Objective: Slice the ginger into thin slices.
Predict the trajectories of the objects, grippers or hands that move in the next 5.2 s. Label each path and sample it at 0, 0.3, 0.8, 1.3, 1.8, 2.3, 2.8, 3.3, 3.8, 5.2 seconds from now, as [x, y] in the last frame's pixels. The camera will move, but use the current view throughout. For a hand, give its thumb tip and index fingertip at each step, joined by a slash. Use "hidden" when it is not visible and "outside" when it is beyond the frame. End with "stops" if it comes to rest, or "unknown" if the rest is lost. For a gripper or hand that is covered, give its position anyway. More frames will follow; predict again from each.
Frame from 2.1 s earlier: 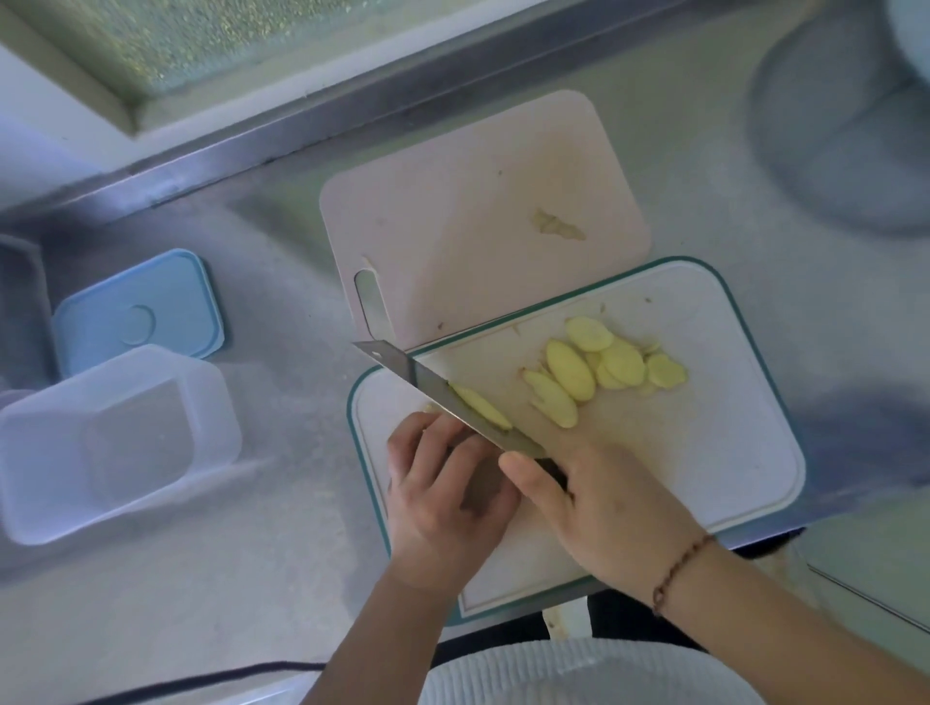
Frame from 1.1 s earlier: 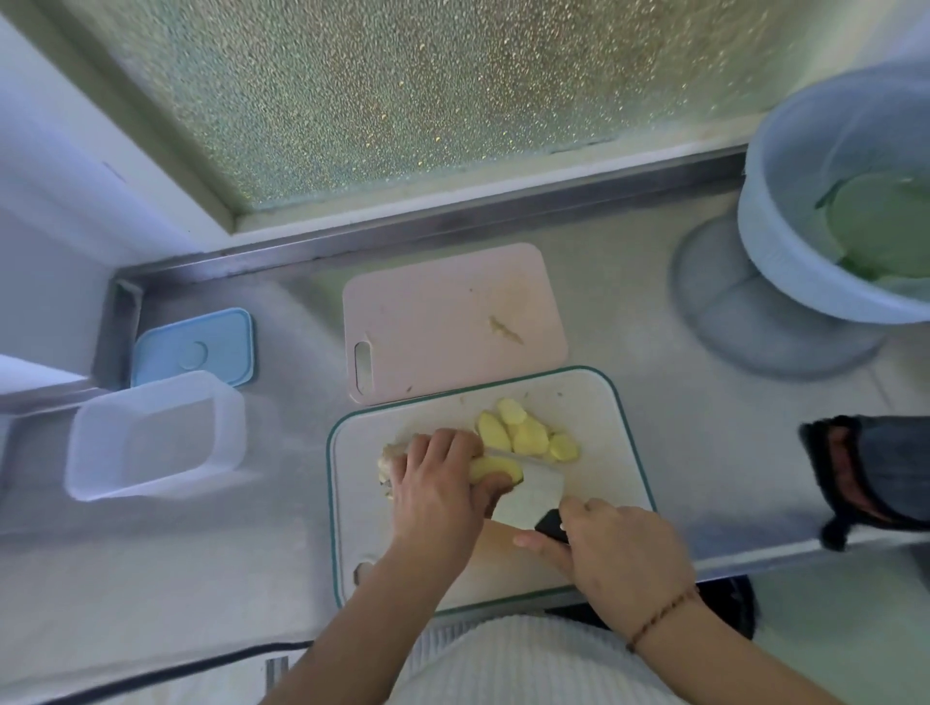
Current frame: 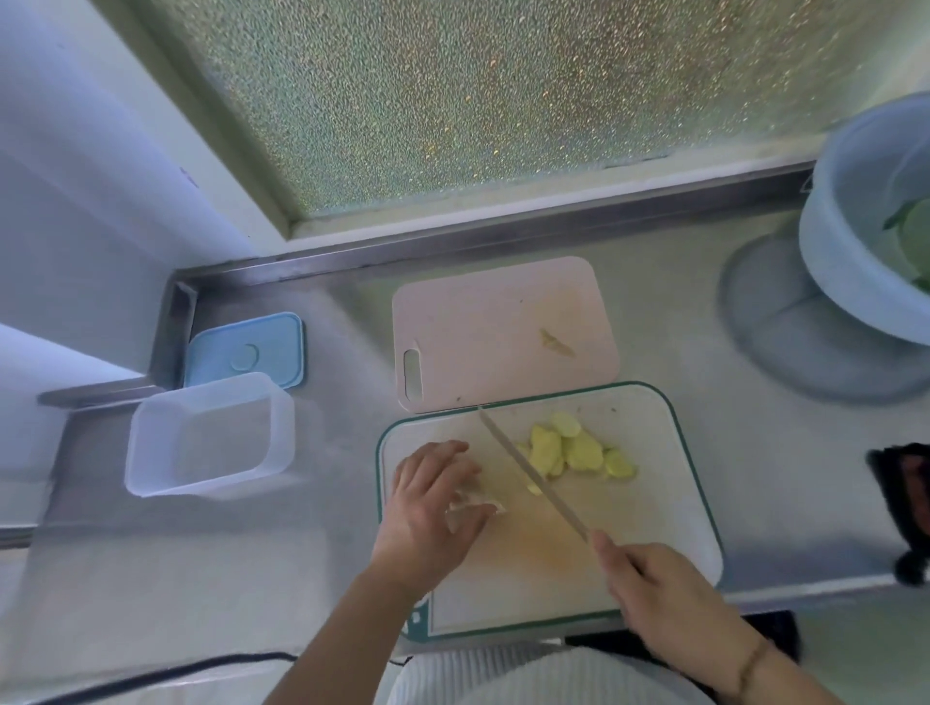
steel cleaver with black handle: [541, 481] [490, 493] [481, 491] [481, 486] [479, 479] [483, 480] [490, 489] [482, 480] [480, 442] [533, 518]
ginger root chunk: [472, 499] [482, 498] [460, 474] [460, 473] [464, 477] [464, 477] [469, 480] [468, 482] [471, 479] hidden
long oval ginger slice: hidden hidden hidden hidden hidden hidden hidden hidden [503, 462] [537, 493]
left hand: [491, 500]/[474, 467] [475, 491]/[473, 483] [465, 485]/[473, 484] [469, 485]/[471, 481] [469, 489]/[473, 481] [468, 489]/[473, 483] [471, 489]/[472, 484] [472, 490]/[471, 485] [474, 493]/[472, 481] [508, 492]/[505, 487]
right hand: [584, 536]/[630, 593] [517, 527]/[568, 578] [528, 550]/[548, 599] [524, 540]/[546, 587] [522, 525]/[551, 581] [526, 522]/[558, 580] [532, 527]/[571, 583] [520, 515]/[567, 573] [509, 482]/[557, 541] [526, 549]/[587, 586]

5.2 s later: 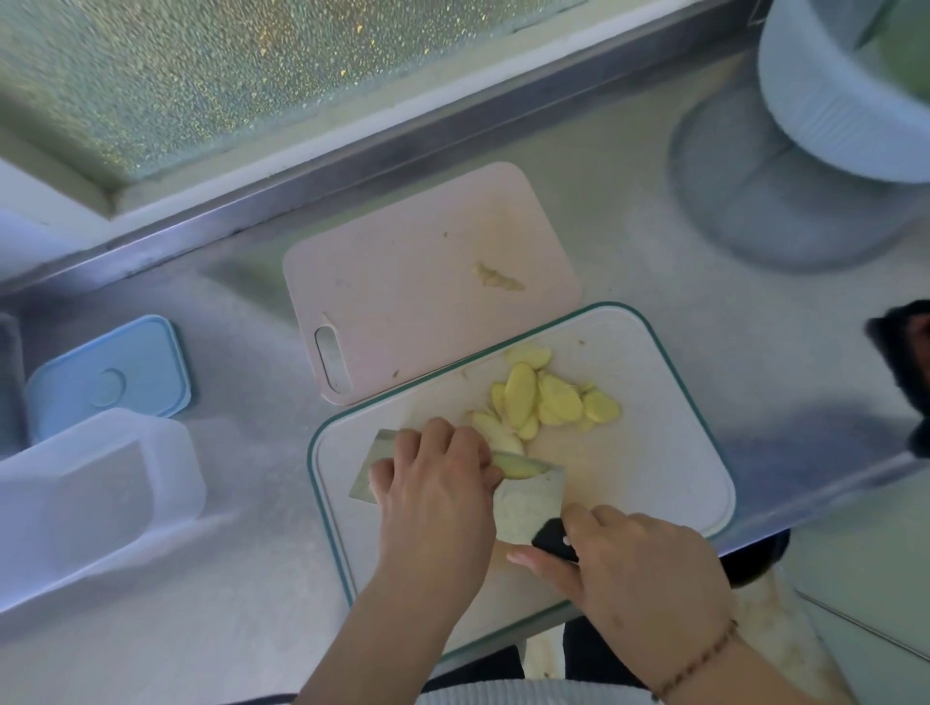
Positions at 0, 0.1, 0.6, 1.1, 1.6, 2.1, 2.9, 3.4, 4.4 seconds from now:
steel cleaver with black handle: [516, 501] [517, 503] [534, 484] [532, 505] [431, 465] [418, 488] [414, 478] [411, 473] [412, 469]
long oval ginger slice: [514, 465] [512, 466] [517, 422] [518, 396] stops
left hand: [480, 473]/[475, 470] [481, 478]/[474, 470] [484, 504]/[488, 462] [412, 379]/[413, 358] [431, 509]/[429, 485] [425, 485]/[433, 479] stops
right hand: [515, 547]/[596, 565] [514, 550]/[595, 568] [531, 538]/[612, 556] [572, 541]/[647, 566] [491, 525]/[553, 563] [481, 567]/[563, 610] [479, 549]/[529, 579] [474, 537]/[527, 566] [471, 520]/[528, 558]

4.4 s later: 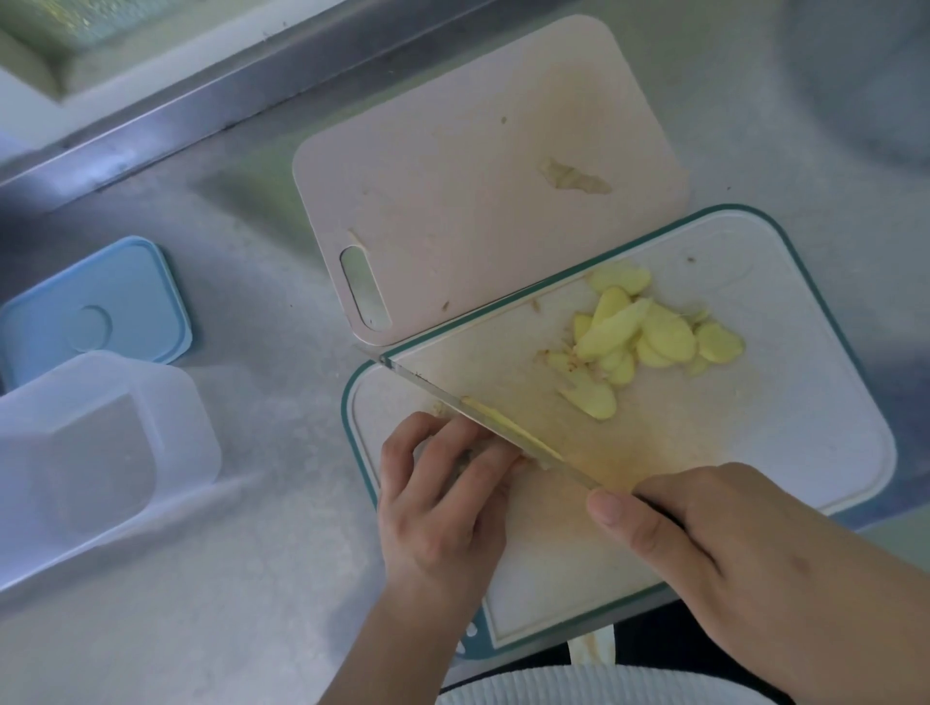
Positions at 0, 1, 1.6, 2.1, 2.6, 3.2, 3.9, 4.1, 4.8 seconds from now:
steel cleaver with black handle: [494, 426] [510, 433] [453, 398] [450, 393] [449, 392] [515, 405] [491, 343] [532, 317] [511, 438]
long tapered ginger slice: hidden hidden [526, 411] [526, 411] [526, 411] [526, 411] [568, 376] [596, 395] [588, 401]
right hand: [606, 501]/[655, 541] [616, 491]/[683, 550] [528, 475]/[613, 527] [521, 464]/[593, 514] [525, 455]/[589, 510] [619, 448]/[719, 514] [577, 403]/[669, 465] [614, 386]/[697, 477] [638, 558]/[652, 592]

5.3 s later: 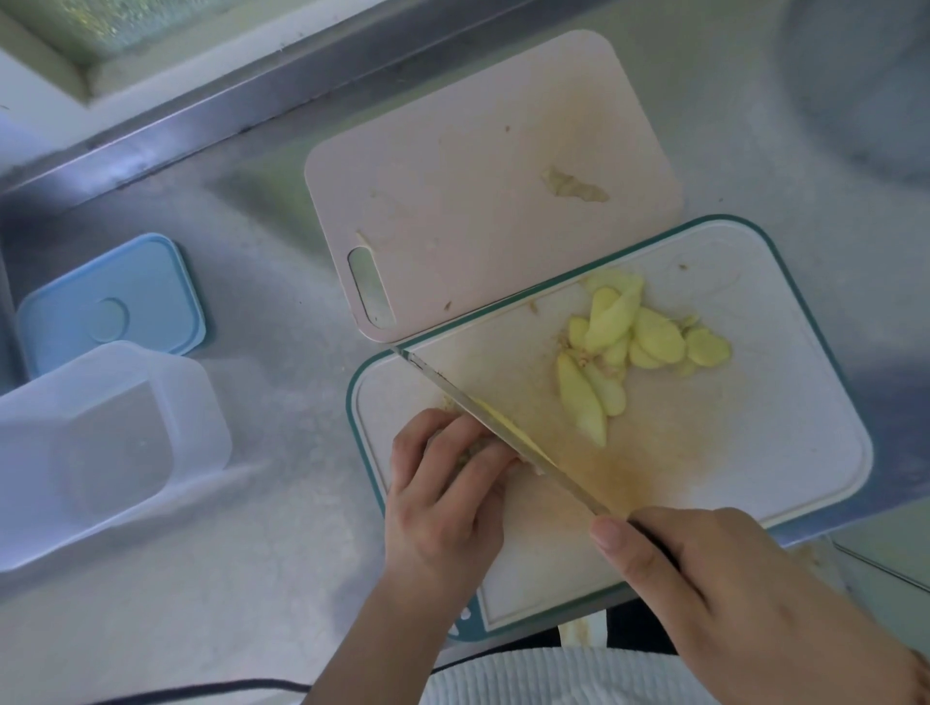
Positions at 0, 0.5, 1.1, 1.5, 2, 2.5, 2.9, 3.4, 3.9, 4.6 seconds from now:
steel cleaver with black handle: [501, 432] [498, 428] [492, 415] [488, 418] [459, 388] [482, 412] [488, 421] [482, 413] [452, 380] [524, 304]
right hand: [614, 545]/[638, 563] [605, 542]/[631, 567] [588, 500]/[635, 557] [577, 516]/[604, 565] [537, 462]/[613, 522] [572, 503]/[649, 563] [565, 513]/[646, 567] [557, 508]/[637, 562] [508, 463]/[580, 526] [584, 347]/[654, 440]

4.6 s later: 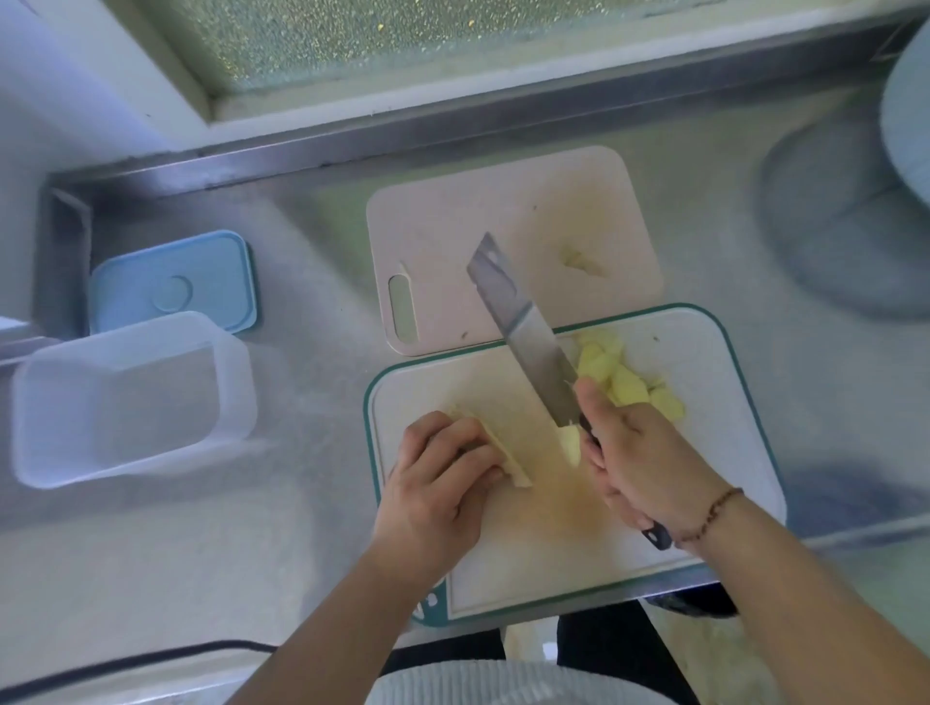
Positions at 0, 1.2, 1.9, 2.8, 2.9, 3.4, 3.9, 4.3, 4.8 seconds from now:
steel cleaver with black handle: [530, 342] [425, 415] [464, 407] [522, 429] [505, 423] [491, 435] [486, 431] [487, 430] [464, 404]
large broad ginger slice: [570, 442] [553, 435] [577, 442] [576, 424] stops
left hand: [484, 453]/[491, 451] [537, 439]/[518, 418] [543, 443]/[549, 433] [469, 452]/[469, 443] [482, 465]/[483, 454] [482, 446]/[486, 448] [483, 449]/[491, 449] [480, 446]/[491, 450] [474, 449]/[488, 451]
right hand: [572, 381]/[614, 464] [523, 507]/[590, 516] [545, 502]/[595, 520] [604, 508]/[637, 568] [576, 480]/[621, 548] [560, 525]/[591, 579] [558, 524]/[586, 568] [555, 519]/[606, 580] [520, 482]/[579, 547]

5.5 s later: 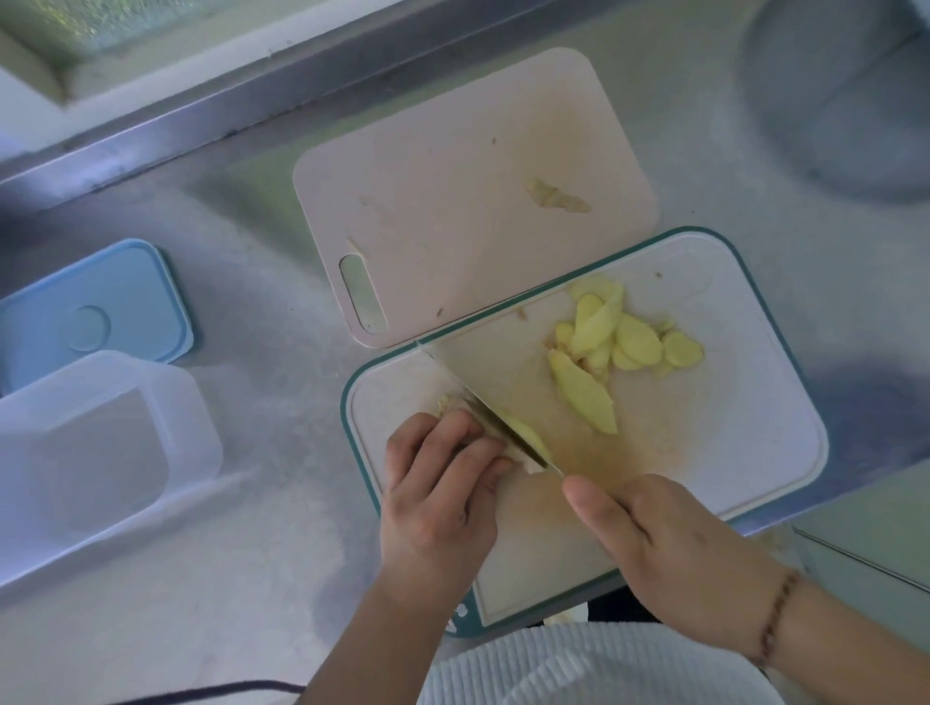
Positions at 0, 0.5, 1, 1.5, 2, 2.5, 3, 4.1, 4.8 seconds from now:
steel cleaver with black handle: [491, 411] [500, 379] [484, 422] [482, 427] [474, 413] [470, 417] [456, 393] [482, 420] [432, 385]
ginger root chunk: [494, 435] [495, 432] [487, 437] [485, 440] [485, 437] [482, 437] [484, 433] [491, 436] [453, 408]
narrow ginger slice: [523, 432] [561, 414] stops
right hand: [567, 480]/[642, 538] [578, 446]/[655, 511] [590, 520]/[632, 564] [584, 520]/[622, 563] [569, 499]/[633, 562] [557, 498]/[634, 569] [525, 464]/[598, 531] [550, 489]/[613, 563] [482, 442]/[548, 515]

